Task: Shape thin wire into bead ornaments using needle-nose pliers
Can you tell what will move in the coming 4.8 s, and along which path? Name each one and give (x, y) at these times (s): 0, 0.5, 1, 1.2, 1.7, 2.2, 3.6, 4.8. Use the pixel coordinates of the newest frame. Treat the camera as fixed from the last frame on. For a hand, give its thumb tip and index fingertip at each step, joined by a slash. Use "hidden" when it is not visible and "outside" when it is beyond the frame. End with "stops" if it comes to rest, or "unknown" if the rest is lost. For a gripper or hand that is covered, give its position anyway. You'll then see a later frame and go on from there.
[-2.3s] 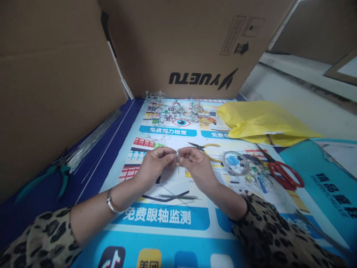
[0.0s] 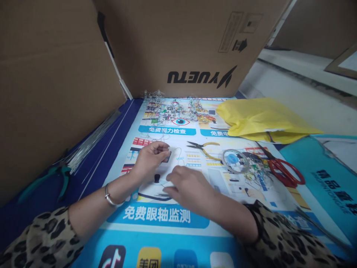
thin silver wire piece: (172, 152) (177, 142) (178, 141) (178, 139) (176, 145) stops
thin silver wire piece: hidden hidden hidden hidden (174, 180) (171, 178) (177, 173) (173, 186)
left hand: (172, 152)/(169, 148) (175, 141)/(176, 138) (175, 140)/(178, 137) (175, 138)/(177, 137) (171, 175)/(175, 177) (165, 172)/(172, 171) (165, 184)/(175, 182) (162, 195)/(170, 198)
right hand: (166, 188)/(168, 185) (183, 206)/(179, 206) (180, 208)/(178, 210) (180, 208)/(178, 209) (176, 202)/(174, 202) (180, 191)/(177, 193) (188, 179)/(185, 179) (182, 197)/(179, 195)

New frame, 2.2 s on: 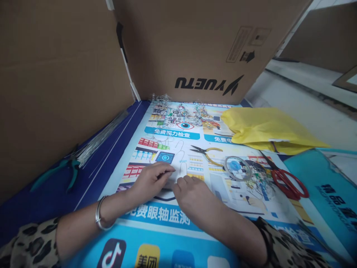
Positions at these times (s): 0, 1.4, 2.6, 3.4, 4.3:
thin silver wire piece: (174, 179) (180, 176) (175, 188) (177, 189) (180, 163)
left hand: (169, 173)/(175, 173) (168, 185)/(177, 184) (164, 196)/(171, 199) unknown
right hand: (182, 194)/(178, 195) (190, 182)/(187, 182) (184, 199)/(180, 197) (188, 201)/(185, 202) (188, 172)/(186, 173)

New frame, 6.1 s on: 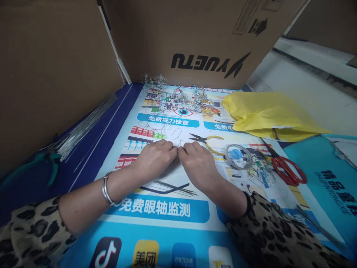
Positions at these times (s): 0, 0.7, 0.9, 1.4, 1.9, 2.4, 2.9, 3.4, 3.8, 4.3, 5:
left hand: (171, 155)/(171, 156) (170, 153)/(171, 155) (170, 154)/(170, 155) (169, 152)/(172, 151) (169, 152)/(172, 152) (169, 150)/(173, 151) (170, 148)/(175, 150) stops

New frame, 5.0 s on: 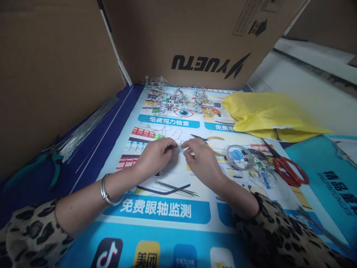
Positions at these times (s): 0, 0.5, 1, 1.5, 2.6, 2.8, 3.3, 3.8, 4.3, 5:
left hand: (170, 150)/(177, 149) (170, 151)/(177, 149) (171, 152)/(177, 149) (172, 153)/(177, 148) (176, 153)/(177, 150) (177, 152)/(176, 149) (178, 152)/(179, 146) (173, 146)/(174, 134) (169, 148)/(173, 147) (175, 191)/(182, 178)
right hand: (189, 153)/(182, 149) (188, 154)/(181, 147) (187, 154)/(181, 147) (186, 154)/(181, 146) (184, 155)/(180, 146) (184, 155)/(180, 145) (185, 152)/(179, 144) (190, 146)/(188, 148) (191, 152)/(191, 156) (187, 152)/(193, 160)

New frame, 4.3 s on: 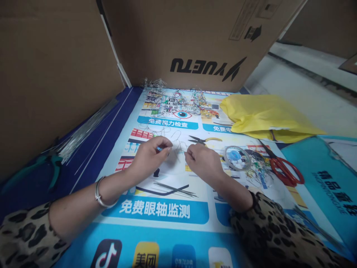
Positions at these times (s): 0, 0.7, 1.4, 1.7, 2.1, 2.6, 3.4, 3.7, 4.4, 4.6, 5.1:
thin silver wire piece: hidden hidden hidden hidden (176, 181) (176, 186) (176, 175) (173, 171) (175, 158) stops
left hand: (168, 149)/(172, 148) (174, 192)/(181, 179) (164, 194)/(180, 191) (166, 189)/(181, 185) (161, 180)/(168, 184) (170, 179)/(168, 185) (166, 179)/(166, 180) (168, 178)/(166, 179) (169, 162)/(168, 164) stops
right hand: (189, 153)/(190, 157) (185, 153)/(191, 161) (181, 159)/(187, 167) (177, 166)/(183, 174) (184, 180)/(182, 184) (185, 184)/(185, 188) (184, 176)/(185, 181) (180, 177)/(178, 180) (182, 164)/(179, 165) (182, 164)/(180, 166) (184, 164)/(183, 167)

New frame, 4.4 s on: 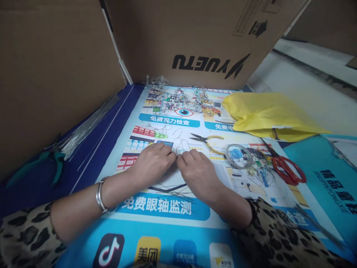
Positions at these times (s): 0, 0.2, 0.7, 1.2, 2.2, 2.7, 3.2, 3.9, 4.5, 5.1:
left hand: (171, 159)/(170, 161) (170, 158)/(170, 159) (169, 160)/(169, 161) (170, 160)/(169, 162) (171, 163)/(170, 164) (170, 160)/(170, 161) (167, 158)/(170, 160) (166, 156)/(171, 158) (167, 154)/(173, 157) (168, 154)/(175, 155)

